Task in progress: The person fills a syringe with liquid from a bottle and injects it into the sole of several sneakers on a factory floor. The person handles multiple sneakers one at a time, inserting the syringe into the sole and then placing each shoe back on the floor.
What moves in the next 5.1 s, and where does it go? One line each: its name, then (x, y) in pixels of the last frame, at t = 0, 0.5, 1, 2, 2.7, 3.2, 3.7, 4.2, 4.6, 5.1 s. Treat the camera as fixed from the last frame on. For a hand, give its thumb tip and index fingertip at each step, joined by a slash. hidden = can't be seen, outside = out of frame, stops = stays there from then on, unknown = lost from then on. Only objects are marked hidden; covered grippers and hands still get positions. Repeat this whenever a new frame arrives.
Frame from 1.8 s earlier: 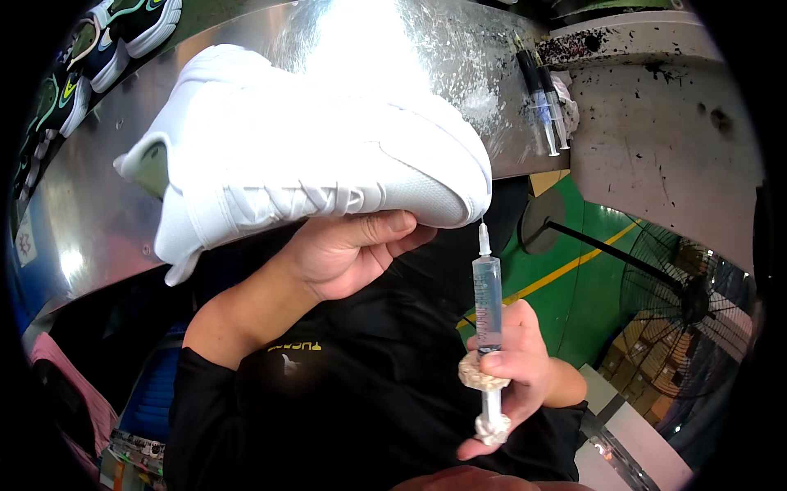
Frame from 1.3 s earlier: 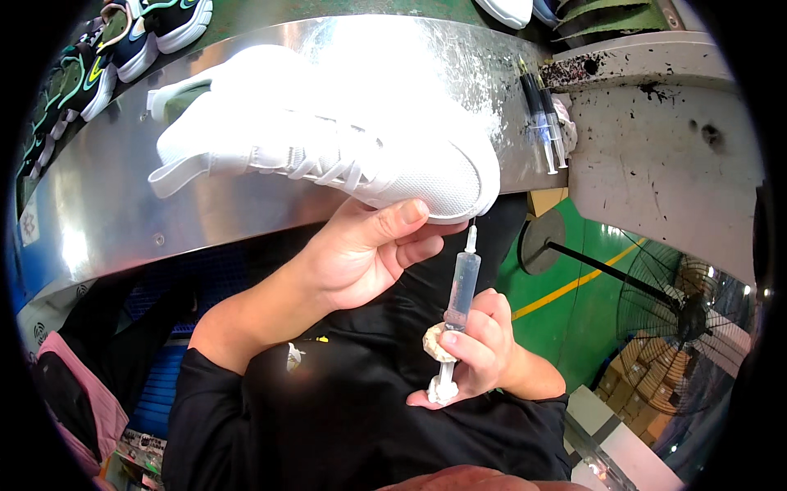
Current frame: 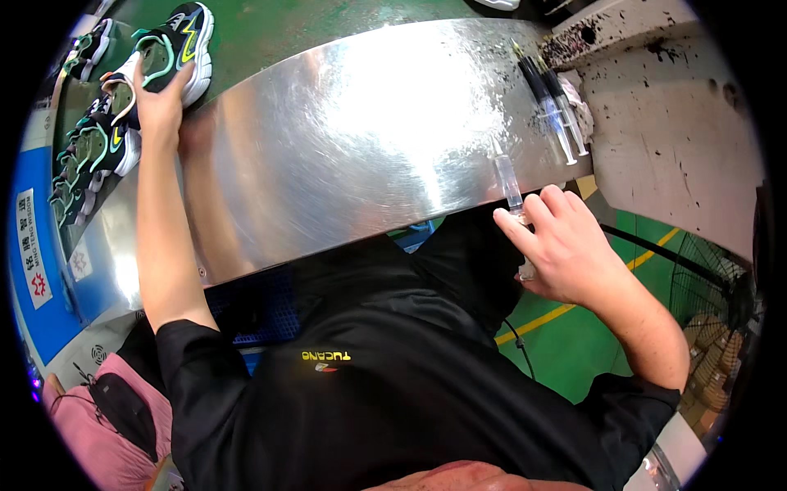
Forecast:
clear syringe with padded plunger: (512, 194) (483, 199) (489, 229) (259, 219) (294, 191) (360, 182) (379, 204) (414, 253) (414, 253) (369, 232)
black sneaker with mint trim: (176, 52) (190, 147) (222, 178) (213, 223) (216, 210) (231, 192) (249, 184) (269, 186) (265, 198) (247, 212)
left hand: (188, 67)/(148, 62) (182, 205)/(128, 164) (174, 129)/(187, 111) (200, 231)/(204, 134) (192, 215)/(206, 120) (183, 161)/(199, 106) (174, 137)/(200, 102) (176, 112)/(201, 87) (157, 141)/(181, 121) (172, 245)/(180, 218)
right hand: (533, 269)/(510, 218) (500, 285)/(479, 224) (480, 308)/(483, 219) outside/(182, 210) outside/(264, 177) (584, 329)/(390, 176) (562, 324)/(411, 205) (554, 351)/(445, 263) (544, 346)/(453, 262) (479, 368)/(391, 248)

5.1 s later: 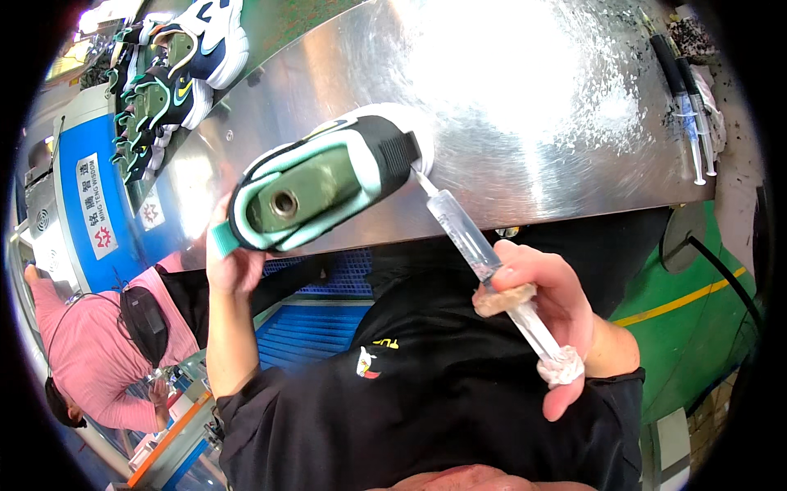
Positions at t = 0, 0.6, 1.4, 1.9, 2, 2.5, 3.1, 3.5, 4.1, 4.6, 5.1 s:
clear syringe with padded plunger: (470, 242) (438, 245) (521, 395) (570, 387) (566, 385) (544, 347) (611, 259) (455, 244) (397, 218) (416, 262) (265, 124)
black sneaker with mint trim: (322, 182) (328, 203) (346, 230) (367, 220) (367, 217) (337, 185) (417, 226) (437, 225) (449, 224) (445, 229) (379, 225)
left hand: (231, 217)/(244, 186) (327, 324)/(350, 250) (406, 319)/(441, 284) (479, 273)/(513, 232) (485, 265)/(516, 221) (487, 236)/(541, 192) (459, 347)/(491, 342) (463, 340)/(496, 334) (467, 344)/(503, 338) (470, 342)/(506, 337) (480, 325)/(519, 320)
right hand: (553, 432)/(497, 273) (513, 445)/(459, 274) outside/(517, 463) outside/(537, 451) outside/(528, 445) (474, 441)/(505, 394) (609, 441)/(647, 250) unknown

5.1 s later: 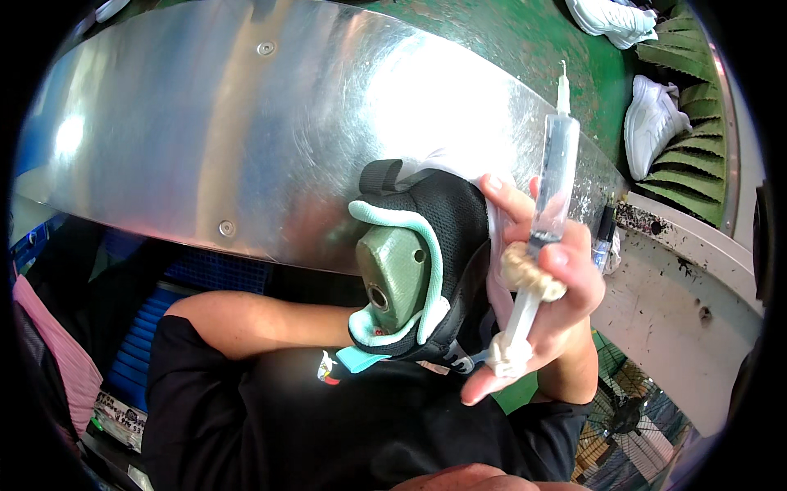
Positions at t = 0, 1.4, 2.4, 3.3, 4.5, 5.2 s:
clear syringe with padded plunger: (555, 190) (578, 242) (574, 247) (599, 297) (631, 300) (559, 288)
black sneaker with mint trim: (428, 264) (641, 105) (643, 124) stops
navy and white sneaker with pink trim: outside outside outside (524, 204) (521, 238) (493, 198)
left hand: (458, 356)/(471, 352) (621, 105)/(609, 104) (390, 5)/outside (545, 95)/(548, 39) (508, 193)/(521, 46) (459, 47)/(496, 33)
right hand: (466, 401)/(554, 252) (511, 299)/(578, 251) (512, 298)/(573, 245) (601, 428)/(605, 305) (664, 439)/(674, 337) (612, 408)/(594, 312)

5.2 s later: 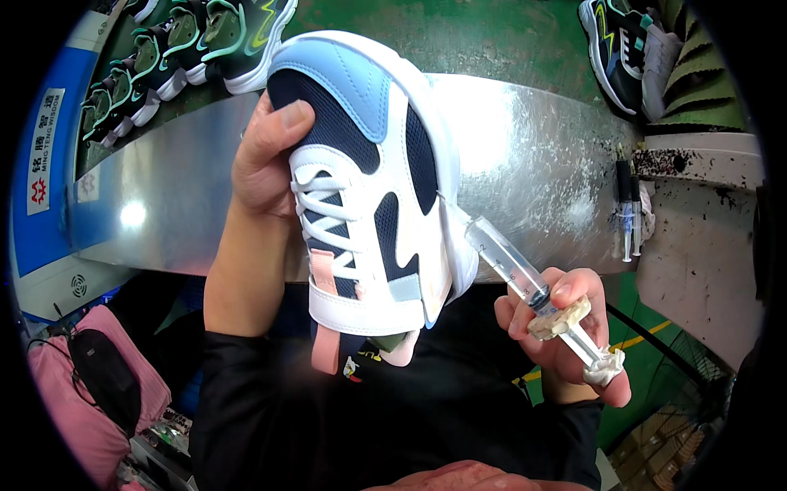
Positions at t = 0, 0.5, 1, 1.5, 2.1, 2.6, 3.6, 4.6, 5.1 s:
clear syringe with padded plunger: (512, 266) (504, 314) (494, 316) (461, 291) (459, 297) (448, 319) (519, 410) (523, 387) (558, 386)
navy and white sneaker with pink trim: (373, 196) (380, 208) (358, 215) (338, 229) (356, 260) (355, 255) (384, 265) (431, 231) (421, 233)
left hand: (285, 110)/(330, 70) (289, 84)/(328, 68) (239, 109)/(271, 101) (214, 243)/(218, 213) (289, 347)/(302, 300) (324, 362)/(334, 290) (423, 367)/(453, 332) (500, 314)/(521, 280) (483, 319)/(506, 286)
right hand: (625, 411)/(563, 286) (592, 426)/(546, 338) (578, 419)/(525, 336) (511, 429)/(478, 320) (496, 432)/(475, 328) (489, 450)/(467, 354) outside/(529, 452) (459, 459)/(494, 418) (467, 459)/(527, 417)

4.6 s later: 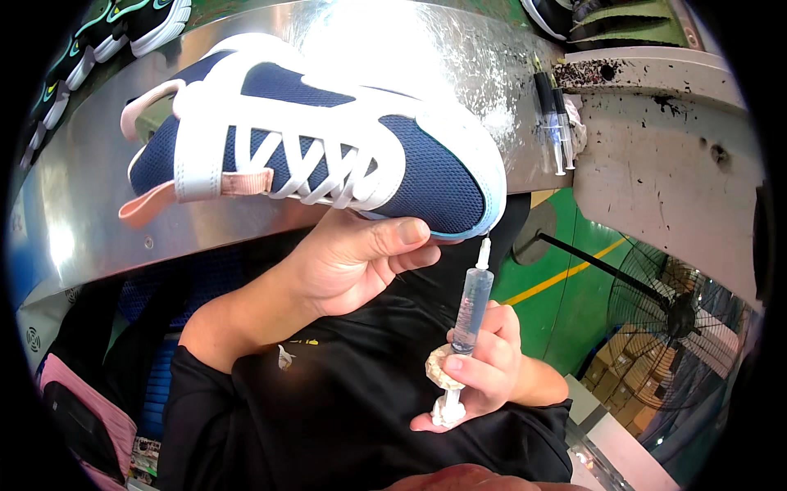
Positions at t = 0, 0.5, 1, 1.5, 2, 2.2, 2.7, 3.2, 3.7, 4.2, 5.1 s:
clear syringe with padded plunger: (471, 315) (513, 308) (495, 228) (390, 227) (378, 221) (403, 245) (435, 284) (543, 276) (537, 152) (521, 191) (497, 200)
navy and white sneaker with pink trim: (320, 145) (317, 150) (282, 198) hidden hidden hidden hidden (288, 198) (291, 111) outside outside
black sneaker with mint trim: (154, 21) (154, 21) (154, 21) (154, 21) (154, 21) (154, 21) (154, 21) (154, 21) (154, 21) (154, 21) (194, 21)
left hand: (420, 227)/(438, 186) (401, 240)/(423, 199) (345, 298)/(366, 248) unknown
right hand: (420, 415)/(445, 357) (432, 413)/(486, 351) (559, 370)/(518, 230) (592, 387)/(442, 235) (599, 380)/(404, 234) (616, 395)/(433, 261) (608, 437)/(471, 319) (637, 433)/(584, 302) (550, 284)/(541, 159) (507, 278)/(525, 210) (484, 282)/(497, 210)

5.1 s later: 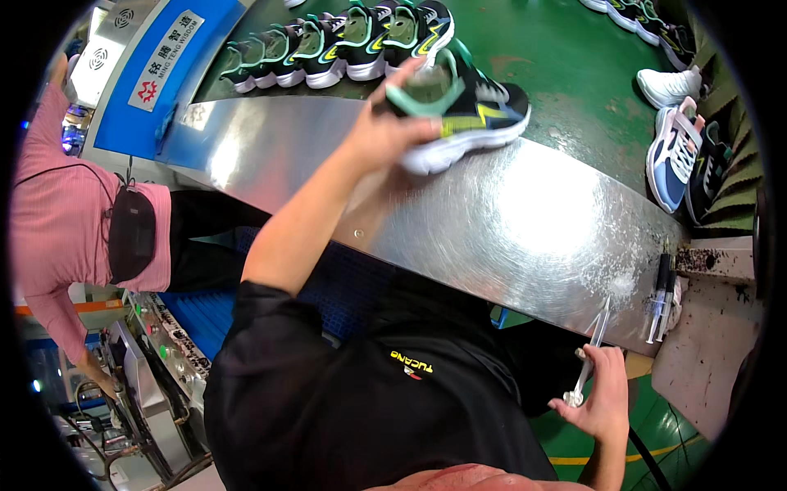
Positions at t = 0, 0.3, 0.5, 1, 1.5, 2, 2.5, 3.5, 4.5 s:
clear syringe with padded plunger: (595, 341) (599, 343) (605, 343) (636, 285) (604, 267) (604, 261) (589, 268) (550, 334) (520, 304)
black sneaker with mint trim: (457, 113) (488, 174) (478, 174) (503, 224) (506, 242) (504, 233) (491, 212) (485, 218) (417, 226)
left hand: (444, 126)/(426, 64) (439, 180)/(435, 118) (474, 103)/(466, 111) (489, 181)/(515, 125) (488, 232)/(524, 159) (487, 212)/(519, 147) (475, 171)/(500, 117) (452, 98)/(492, 109) (331, 206)/(349, 188)
right hand: (555, 400)/(592, 348) (550, 410)/(598, 350) (561, 437)/(604, 355) (697, 435)/(675, 297) (706, 420)/(647, 281) (687, 418)/(656, 271) (659, 406)/(631, 287) (606, 439)/(575, 353) (526, 431)/(530, 328)

